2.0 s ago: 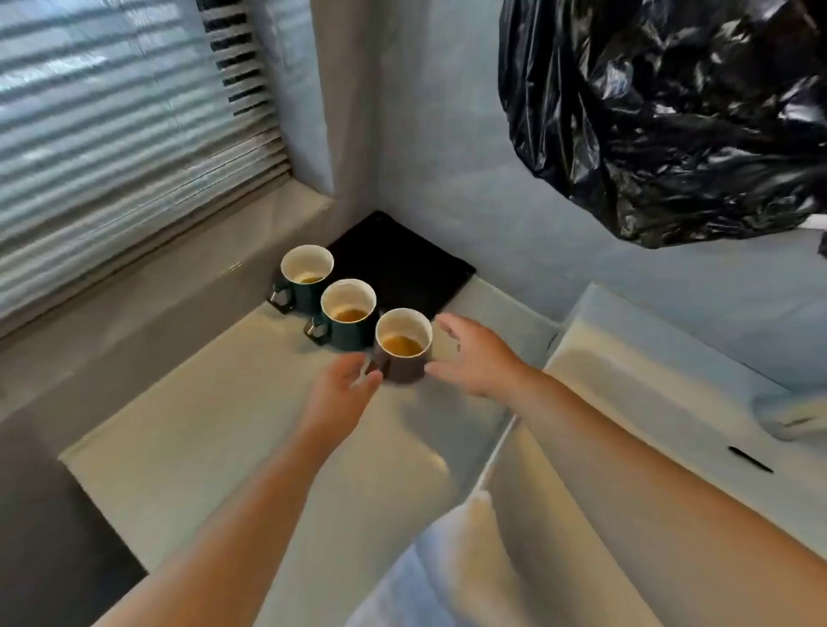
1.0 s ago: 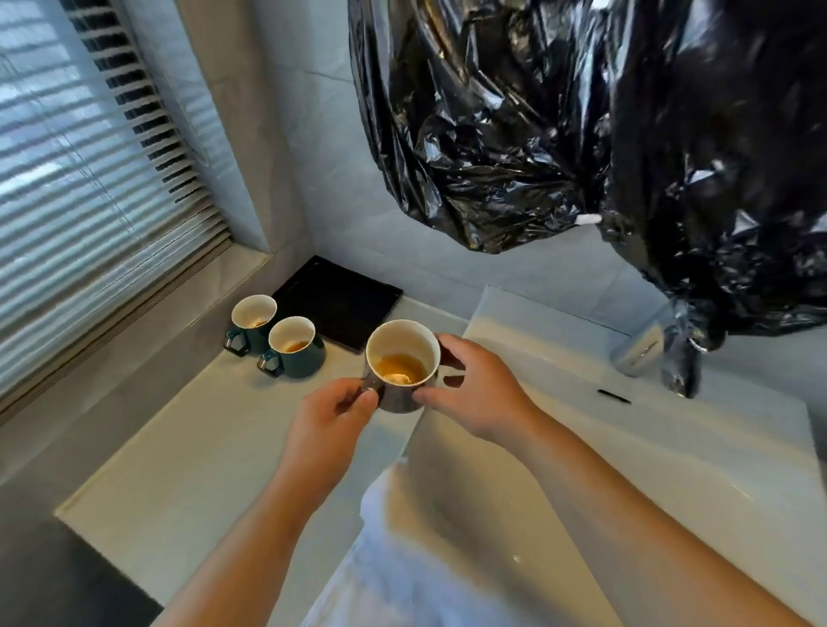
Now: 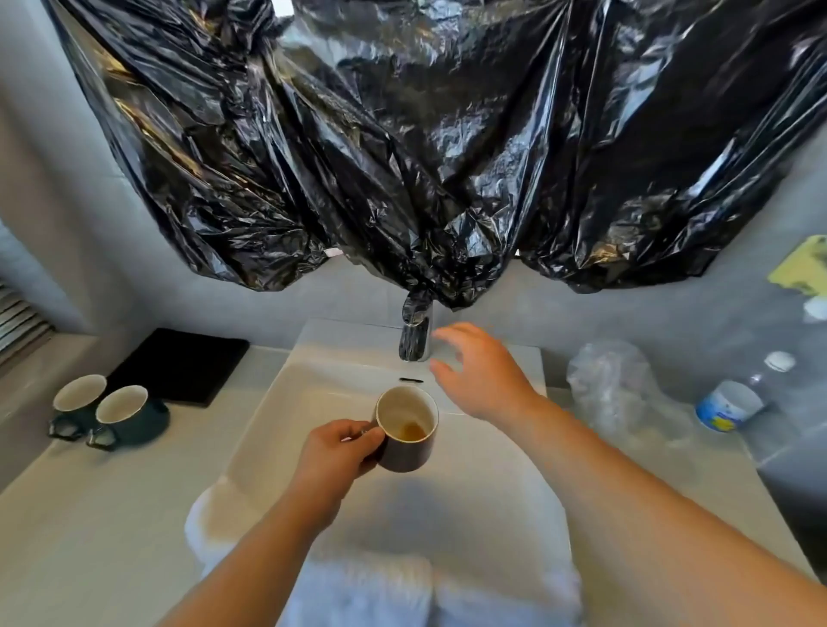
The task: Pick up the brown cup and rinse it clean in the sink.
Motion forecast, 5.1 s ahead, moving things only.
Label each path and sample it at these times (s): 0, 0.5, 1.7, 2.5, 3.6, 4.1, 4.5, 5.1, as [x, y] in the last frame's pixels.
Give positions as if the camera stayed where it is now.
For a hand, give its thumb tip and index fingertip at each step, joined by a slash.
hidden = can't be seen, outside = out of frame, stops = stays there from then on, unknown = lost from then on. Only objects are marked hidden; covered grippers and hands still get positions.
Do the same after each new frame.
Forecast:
brown cup: [406, 427] [405, 401] [401, 390] [414, 400] [402, 391] [404, 392] [407, 412] [410, 418]
left hand: [376, 433]/[382, 444] [380, 409]/[385, 413] [378, 395]/[384, 391] [384, 408]/[392, 411] [382, 384]/[381, 389] [381, 386]/[381, 391] [379, 409]/[380, 419] [376, 409]/[384, 426]
right hand: [432, 360]/[433, 329] [413, 323]/[415, 318] [428, 310]/[429, 303] [414, 404]/[424, 372] [389, 420]/[411, 379] [396, 418]/[414, 375] [404, 431]/[415, 388] [412, 411]/[413, 394]

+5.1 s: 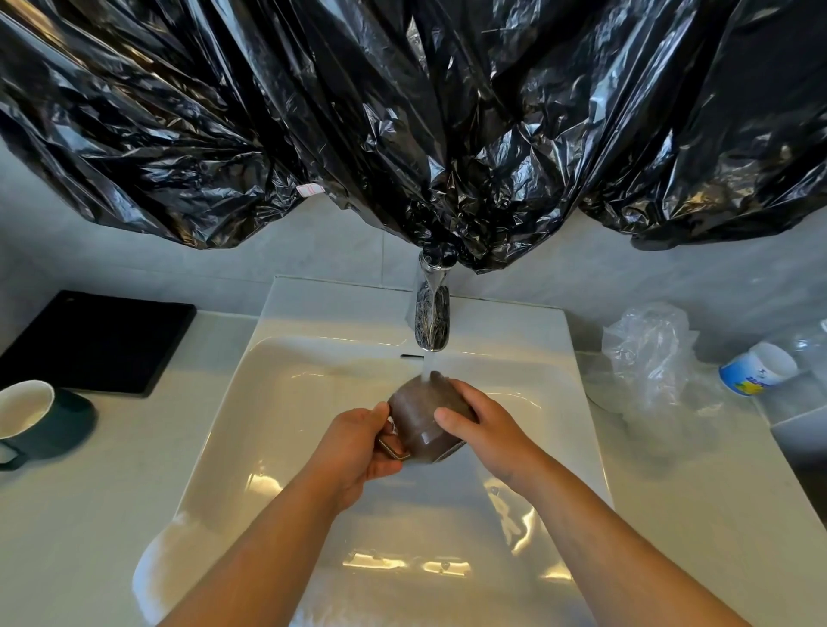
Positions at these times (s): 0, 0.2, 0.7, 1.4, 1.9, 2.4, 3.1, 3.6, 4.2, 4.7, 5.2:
brown cup: [428, 418] [427, 416] [429, 405] [429, 395] [428, 396] [416, 392] [419, 396] [425, 396] [435, 395] [441, 395] [430, 390]
left hand: [381, 405]/[394, 428] [378, 407]/[397, 418] [404, 390]/[421, 416] [432, 362]/[421, 377] [399, 414]/[387, 407] [390, 409]/[378, 409] [385, 401]/[378, 408] [388, 406]/[400, 414] [401, 381]/[428, 392] [406, 390]/[437, 401] [402, 385]/[419, 378]
right hand: [432, 410]/[431, 386] [437, 393]/[431, 371] [447, 360]/[415, 393] [457, 364]/[421, 376] [426, 379]/[431, 364] [420, 353]/[423, 362] [452, 357]/[424, 364] [441, 372]/[430, 357] [448, 362]/[443, 360] [442, 360]/[457, 348] [451, 360]/[442, 362]

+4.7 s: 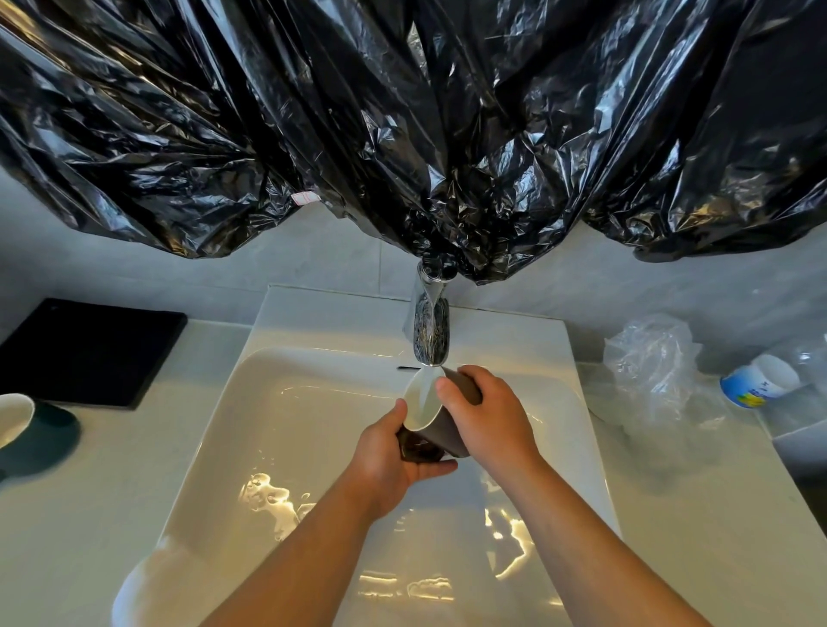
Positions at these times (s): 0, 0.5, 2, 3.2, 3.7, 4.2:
brown cup: [439, 410] [429, 405] [404, 432] [419, 412] [423, 410] [414, 421]
left hand: [404, 404]/[436, 416] [399, 399]/[417, 393] [393, 385]/[415, 404] [417, 406]/[413, 375] [437, 451]/[418, 373] [406, 380]/[407, 419]
right hand: [441, 375]/[456, 361] [451, 374]/[441, 376] [427, 417]/[421, 396] [442, 377]/[420, 401] [466, 397]/[435, 402] [448, 394]/[415, 399]

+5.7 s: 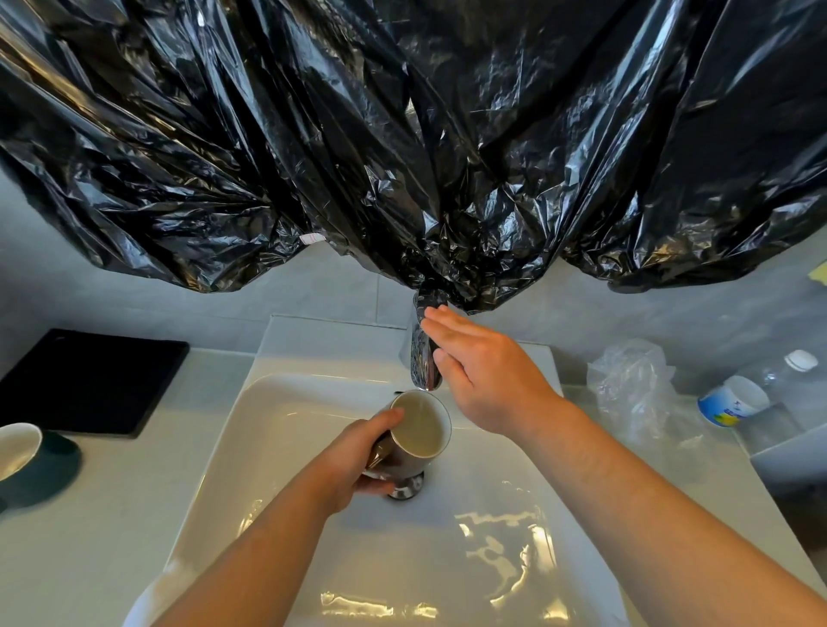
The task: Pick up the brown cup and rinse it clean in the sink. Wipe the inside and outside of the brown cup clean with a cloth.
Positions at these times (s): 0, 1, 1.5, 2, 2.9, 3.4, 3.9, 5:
brown cup: [413, 434] [404, 465] [351, 442] [359, 412] [366, 412] [419, 483] [478, 564] [454, 515]
gray cloth: hidden hidden hidden hidden hidden hidden outside [597, 555]
left hand: [400, 409]/[408, 426] [389, 434]/[400, 440] [349, 465]/[335, 433] [341, 472]/[326, 359] [351, 443]/[338, 354] [420, 512]/[406, 455] [472, 576]/[451, 544] [462, 518]/[449, 499]
right hand: [439, 350]/[423, 319] [412, 420]/[401, 443] [373, 447]/[362, 433] [386, 469]/[379, 377] [386, 442]/[384, 371] [467, 444]/[446, 483] outside [637, 489]/[620, 495]

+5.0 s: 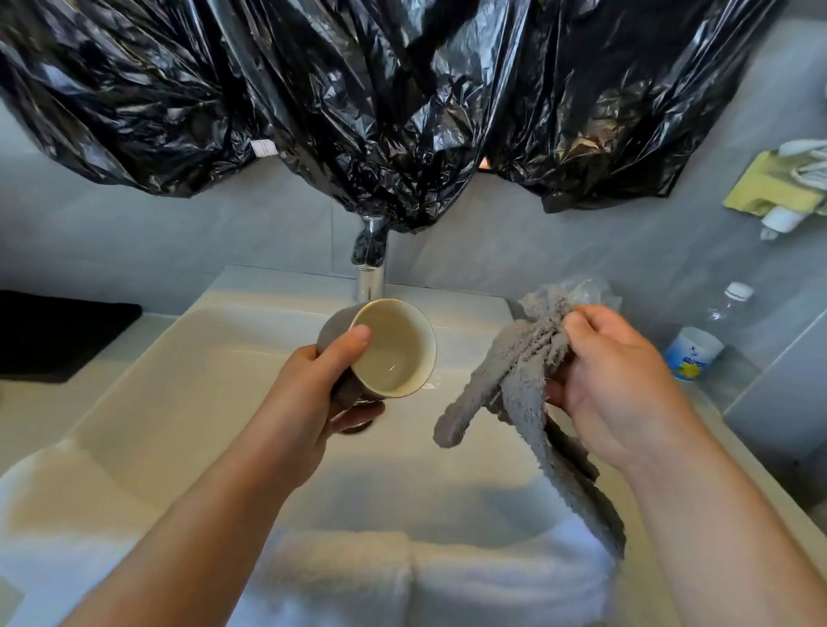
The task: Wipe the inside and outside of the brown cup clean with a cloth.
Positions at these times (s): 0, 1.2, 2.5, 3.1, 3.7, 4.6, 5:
brown cup: [380, 350] [377, 403] [405, 387] [407, 395] [400, 396] [402, 365] [400, 356]
gray cloth: [532, 394] [438, 460] [423, 485] [435, 491] [433, 494] [410, 481] [413, 487]
left hand: [382, 332]/[379, 350] [360, 359]/[397, 375] [397, 376]/[406, 331] [399, 389]/[409, 337] [396, 387]/[407, 342] [405, 353]/[399, 314] [391, 364]/[396, 304]
right hand: [564, 317]/[546, 317] [418, 367]/[422, 360] [412, 416]/[376, 401] [421, 464]/[374, 406] [409, 421]/[378, 413] [388, 417]/[356, 381] [405, 425]/[364, 377]

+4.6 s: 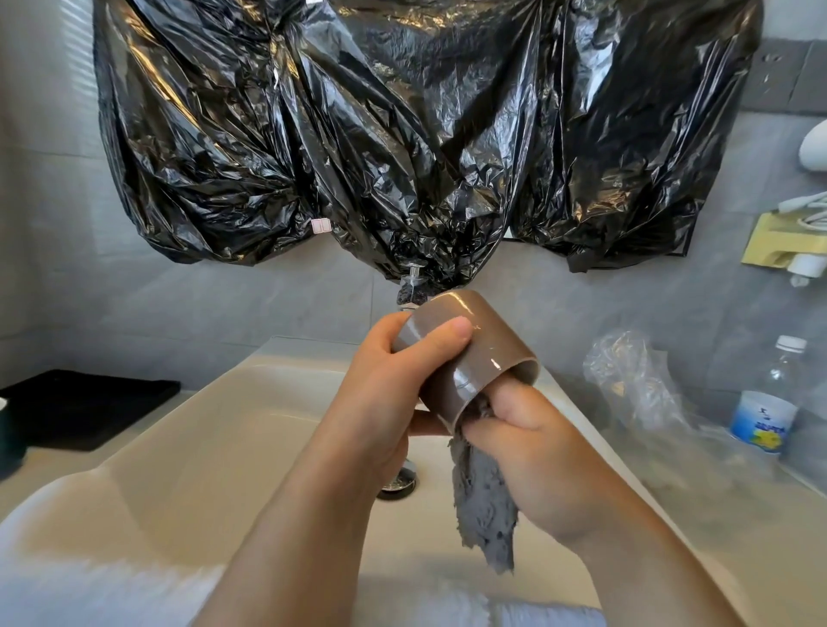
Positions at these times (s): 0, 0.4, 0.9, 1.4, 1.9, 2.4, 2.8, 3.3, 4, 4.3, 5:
brown cup: [465, 358] [464, 344] [474, 353] [463, 339] [476, 358] [489, 350] [473, 261] [435, 300] [416, 305] [434, 303] [421, 310]
gray cloth: [483, 491] [492, 483] [501, 483] [520, 482] [484, 499] [503, 484] [482, 400] [451, 434] [434, 434] [461, 433] [417, 444]
left hand: [472, 330]/[457, 317] [462, 328]/[453, 308] [468, 339]/[466, 311] [472, 331]/[446, 297] [486, 348]/[466, 330] [474, 355]/[477, 317] [479, 216]/[478, 232] [428, 276]/[445, 267] [413, 269]/[435, 271] [421, 273]/[427, 271] [394, 301]/[410, 301]
right hand: [453, 417]/[418, 375] [475, 413]/[432, 353] [475, 413]/[444, 362] [481, 397]/[458, 349] [454, 393]/[429, 368] [476, 375]/[465, 334] [453, 297]/[441, 267] [415, 324]/[406, 270] [407, 323]/[385, 296] [425, 315]/[410, 267] [408, 341]/[387, 305]

